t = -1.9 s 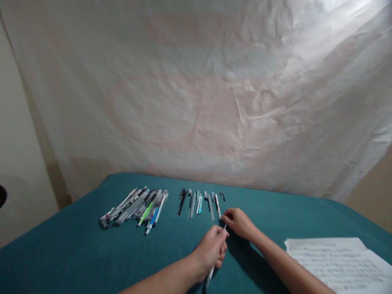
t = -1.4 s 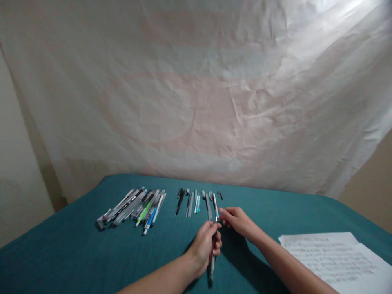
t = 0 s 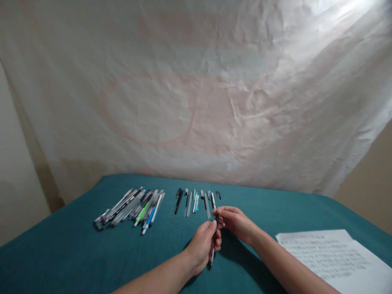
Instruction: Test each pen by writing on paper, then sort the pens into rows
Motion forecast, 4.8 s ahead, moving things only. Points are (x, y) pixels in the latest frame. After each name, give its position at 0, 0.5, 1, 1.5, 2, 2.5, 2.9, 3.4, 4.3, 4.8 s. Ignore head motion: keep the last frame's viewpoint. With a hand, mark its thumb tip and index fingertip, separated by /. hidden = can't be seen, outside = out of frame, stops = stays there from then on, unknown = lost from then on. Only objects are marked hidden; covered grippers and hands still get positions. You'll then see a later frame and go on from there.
thin pen ink refill: hidden hidden hidden hidden hidden hidden hidden hidden (213, 223) (227, 196)
small dark pen tip cone: (217, 212) (219, 212) (221, 203) (219, 196) stops
right hand: (219, 210)/(216, 214) (220, 209)/(216, 211) (223, 203)/(221, 205) (222, 198)/(219, 201) (222, 198)/(219, 196) (219, 198)/(220, 199) (224, 196)/(220, 193) (224, 198)/(219, 196) (211, 205)/(213, 213) (236, 179)/(231, 185)

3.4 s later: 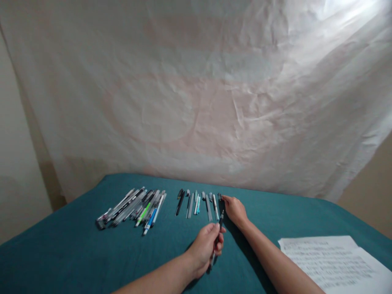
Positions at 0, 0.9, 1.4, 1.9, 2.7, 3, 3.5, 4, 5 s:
clear pen with black grip: (217, 240) (214, 237) (216, 245) (218, 242) (215, 237) (217, 229) (230, 211) (224, 209) (224, 209)
thin pen ink refill: hidden (216, 225) (230, 198) (227, 215) (222, 212) stops
left hand: (220, 224)/(223, 232) (214, 218)/(217, 225) (222, 224)/(224, 231) (221, 224)/(224, 231) (214, 219)/(220, 224) (215, 218)/(221, 224) (215, 219)/(222, 227) (222, 224)/(226, 231) (164, 204)/(160, 203)
right hand: (226, 200)/(221, 198) (214, 206)/(215, 215) (239, 182)/(234, 187) (226, 198)/(225, 201) (220, 204)/(222, 212) (218, 204)/(218, 209) (229, 195)/(229, 201) (227, 200)/(227, 199) (228, 200)/(227, 198)

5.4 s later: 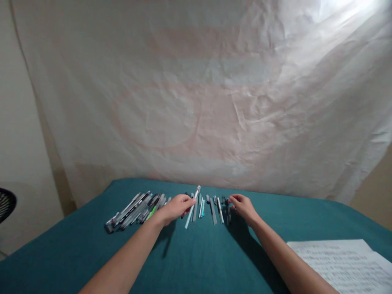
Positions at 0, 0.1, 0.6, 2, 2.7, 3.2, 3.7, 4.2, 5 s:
frosted white pen: (193, 207) (203, 211) (214, 225) (216, 238) stops
clear pen cap: (198, 190) (209, 193) (213, 202) (222, 196) (233, 202) stops
left hand: (195, 200)/(192, 210) (205, 203)/(204, 214) (214, 212)/(216, 221) (217, 225)/(219, 234) stops
right hand: (229, 197)/(228, 199) (226, 196)/(223, 200) (213, 202)/(209, 204) (222, 195)/(218, 196) (235, 200)/(236, 203) (240, 205)/(237, 201) (235, 204)/(234, 204) (225, 202)/(226, 207) (217, 206)/(217, 215)

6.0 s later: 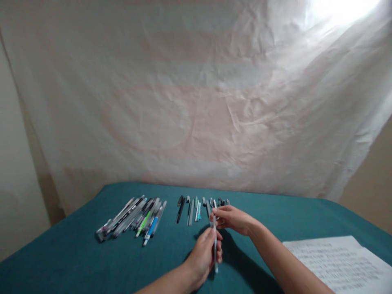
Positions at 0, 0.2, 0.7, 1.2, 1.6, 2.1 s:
small clear pen tip cone: (214, 214) (214, 215) (215, 214) (221, 200) (234, 204) (230, 206)
right hand: (215, 211)/(213, 218) (214, 215)/(216, 219) (215, 214)/(217, 218) (223, 200)/(220, 202) (235, 208)/(233, 205) (232, 208)/(231, 209)

